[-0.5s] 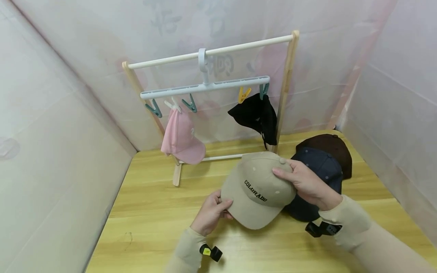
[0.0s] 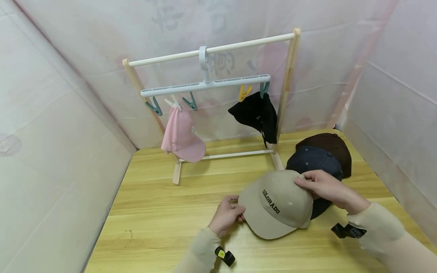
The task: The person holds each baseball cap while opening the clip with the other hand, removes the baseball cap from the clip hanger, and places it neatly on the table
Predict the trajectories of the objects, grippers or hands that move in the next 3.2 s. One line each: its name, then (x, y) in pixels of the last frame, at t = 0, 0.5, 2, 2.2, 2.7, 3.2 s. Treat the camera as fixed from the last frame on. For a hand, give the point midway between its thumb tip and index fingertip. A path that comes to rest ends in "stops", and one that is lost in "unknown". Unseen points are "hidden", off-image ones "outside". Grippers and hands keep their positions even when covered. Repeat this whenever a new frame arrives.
beige Colorado baseball cap: (277, 203) (282, 206) (283, 209) stops
left hand: (250, 204) (254, 205) (244, 202) (243, 198) (238, 183) (247, 157)
right hand: (304, 185) (305, 181) (304, 166) (302, 161) (288, 133) (273, 101)

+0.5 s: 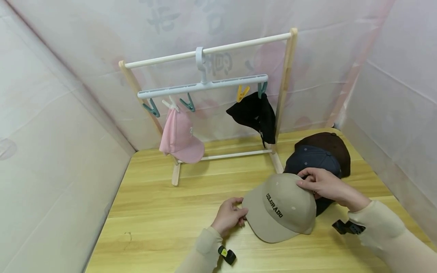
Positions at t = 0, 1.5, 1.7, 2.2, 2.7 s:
left hand: (253, 206) (243, 203) (242, 199) (236, 184) (245, 158)
right hand: (304, 181) (303, 166) (301, 161) (286, 133) (271, 101)

